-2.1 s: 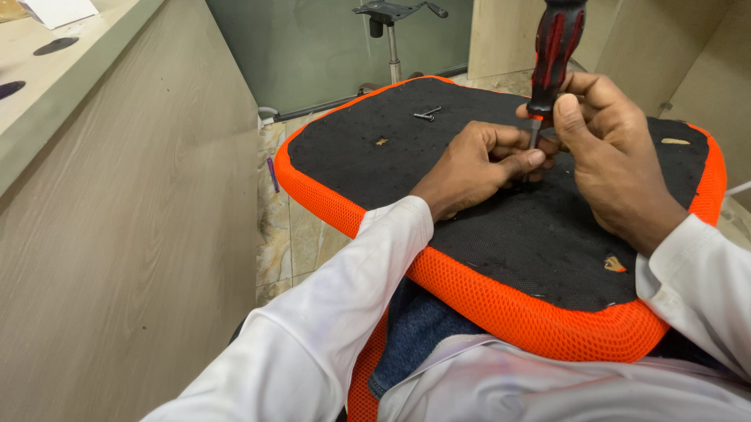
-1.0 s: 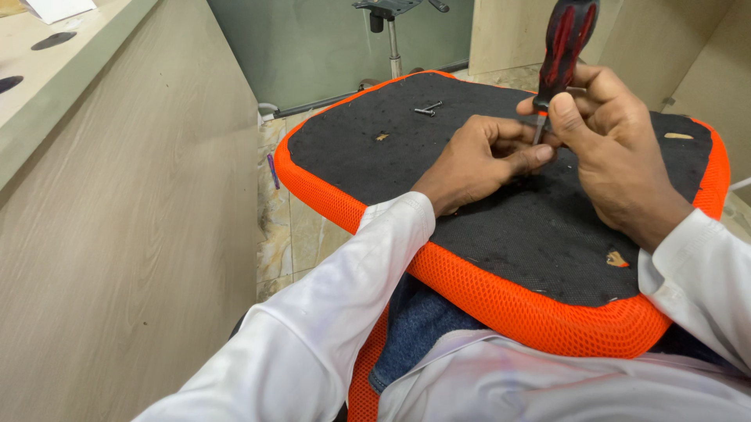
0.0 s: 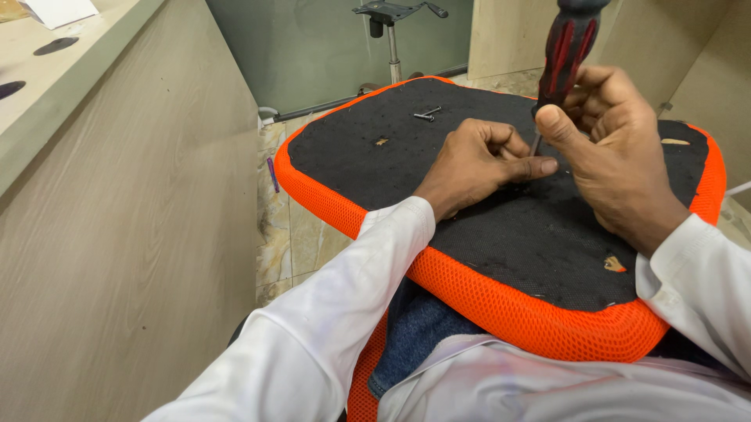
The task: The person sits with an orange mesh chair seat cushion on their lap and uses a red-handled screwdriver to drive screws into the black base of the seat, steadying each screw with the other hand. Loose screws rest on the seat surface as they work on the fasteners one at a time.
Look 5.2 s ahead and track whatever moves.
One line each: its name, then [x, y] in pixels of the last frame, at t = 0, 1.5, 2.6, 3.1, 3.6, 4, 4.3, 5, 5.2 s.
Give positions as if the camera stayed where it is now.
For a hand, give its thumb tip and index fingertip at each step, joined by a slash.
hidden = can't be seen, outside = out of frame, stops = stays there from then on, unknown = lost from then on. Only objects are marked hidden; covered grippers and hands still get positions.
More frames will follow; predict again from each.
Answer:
red and black handled screwdriver: [560, 73] [553, 71] [562, 70] [553, 72] [552, 74] [553, 74] [553, 71] [569, 69] [578, 73]
left hand: [551, 171]/[525, 173] [546, 166]/[542, 154] [546, 165]/[541, 153] [546, 157]/[551, 149] [550, 160]/[550, 150] [545, 167]/[534, 162] [546, 158]/[547, 147] [552, 164]/[532, 168] [546, 163]/[551, 147]
right hand: [549, 114]/[559, 85] [552, 105]/[530, 94] [554, 105]/[531, 90] [554, 104]/[530, 92] [560, 107]/[545, 84] [544, 114]/[561, 80] [558, 101]/[545, 85] [550, 108]/[535, 95] [567, 95]/[538, 97]

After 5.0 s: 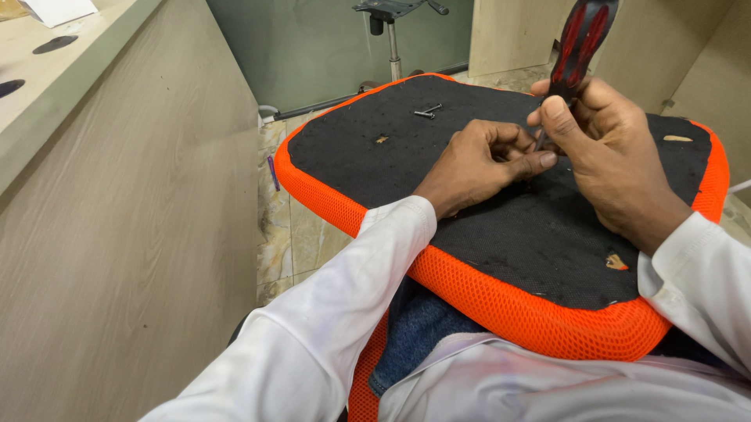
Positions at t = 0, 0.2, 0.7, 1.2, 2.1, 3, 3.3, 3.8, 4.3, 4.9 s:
red and black handled screwdriver: [570, 68] [579, 72] [572, 78] [566, 77] [556, 77] [568, 78] [570, 80] [557, 75] [546, 76] [539, 79]
left hand: [552, 164]/[533, 167] [547, 162]/[552, 146] [545, 170]/[537, 158] [543, 169]/[539, 153] [546, 165]/[545, 154] [544, 170]/[535, 158] [545, 173]/[531, 168] [543, 168]/[532, 161] [542, 164]/[538, 154] [542, 168]/[537, 162]
right hand: [551, 107]/[536, 94] [568, 94]/[539, 96] [551, 102]/[565, 77] [540, 108]/[557, 81] [552, 107]/[533, 94] [560, 100]/[568, 69] [548, 105]/[566, 83] [549, 106]/[539, 86] [557, 103]/[524, 95] [558, 99]/[528, 107]

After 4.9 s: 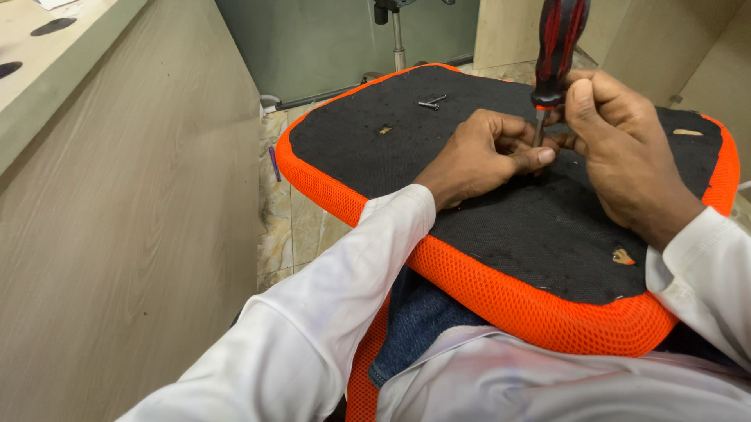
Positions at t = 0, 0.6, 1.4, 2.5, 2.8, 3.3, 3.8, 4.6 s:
red and black handled screwdriver: [554, 63] [559, 63] [579, 64] [585, 65] [595, 69] [566, 61] [570, 62] [553, 60]
right hand: [573, 84]/[541, 93] [572, 89]/[561, 81] [568, 91]/[576, 70] [553, 100]/[548, 71] [552, 106]/[590, 73] [558, 102]/[551, 70] [572, 89]/[567, 67] [561, 93]/[547, 68]

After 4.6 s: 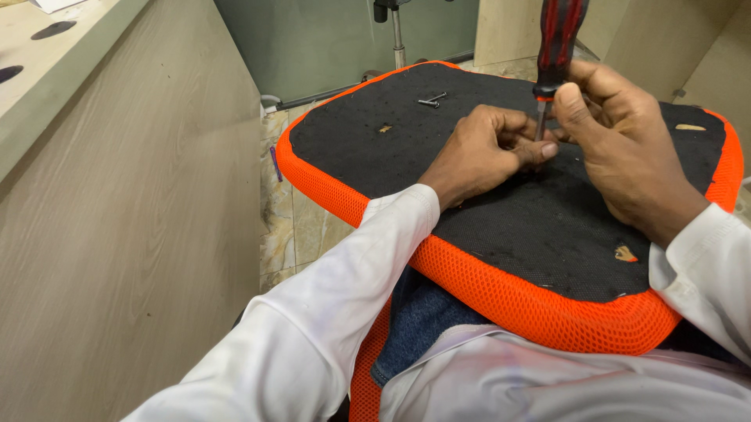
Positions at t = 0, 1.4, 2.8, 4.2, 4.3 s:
red and black handled screwdriver: [554, 59] [578, 62] [565, 63] [563, 61] [572, 61]
right hand: [561, 91]/[548, 67] [563, 96]/[550, 77] [555, 98]/[555, 72] [578, 83]/[554, 93] [564, 91]/[543, 79]

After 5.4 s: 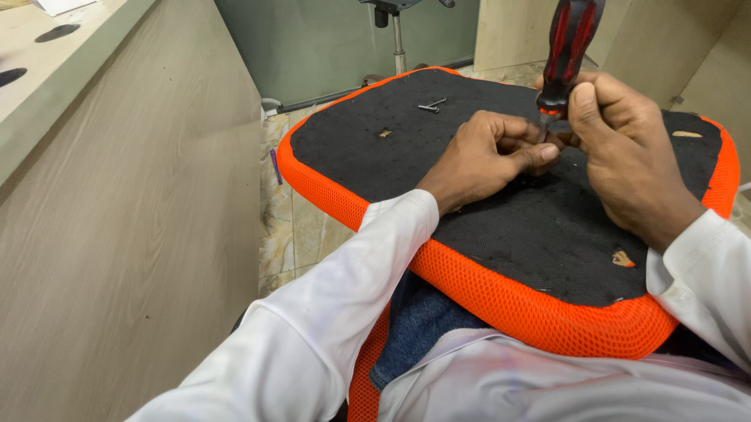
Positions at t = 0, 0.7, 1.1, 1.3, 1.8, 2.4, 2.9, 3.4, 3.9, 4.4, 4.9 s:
red and black handled screwdriver: [563, 66] [564, 65] [576, 64] [590, 67] [565, 62] [565, 66] [569, 66] [579, 63] [580, 64] [571, 65] [566, 64]
right hand: [574, 87]/[541, 90] [568, 95]/[541, 78] [565, 93]/[561, 60] [551, 100]/[592, 55] [554, 100]/[580, 51] [560, 101]/[551, 73] [582, 90]/[548, 84] [580, 85]/[568, 59] [569, 88]/[583, 56] [558, 94]/[580, 51] [555, 103]/[543, 77]

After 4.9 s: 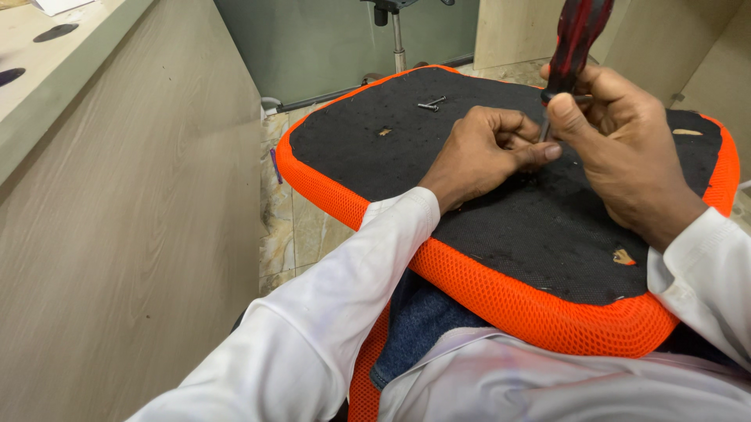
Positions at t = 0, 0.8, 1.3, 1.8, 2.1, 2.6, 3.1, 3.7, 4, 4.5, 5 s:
left hand: [556, 154]/[546, 150] [555, 159]/[539, 155] [557, 155]/[539, 152] [557, 150]/[552, 139] [557, 156]/[546, 146] [556, 162]/[538, 154] [555, 159]/[543, 152] [557, 155]/[537, 153] [559, 145]/[553, 137] [558, 150]/[550, 139] [555, 160]/[539, 156]
right hand: [556, 101]/[544, 75] [554, 103]/[556, 79] [550, 110]/[563, 65] [562, 96]/[546, 63] [563, 94]/[566, 61] [554, 102]/[573, 72] [551, 110]/[552, 81] [552, 107]/[545, 85] [571, 86]/[562, 68] [564, 92]/[565, 69] [562, 103]/[571, 79]

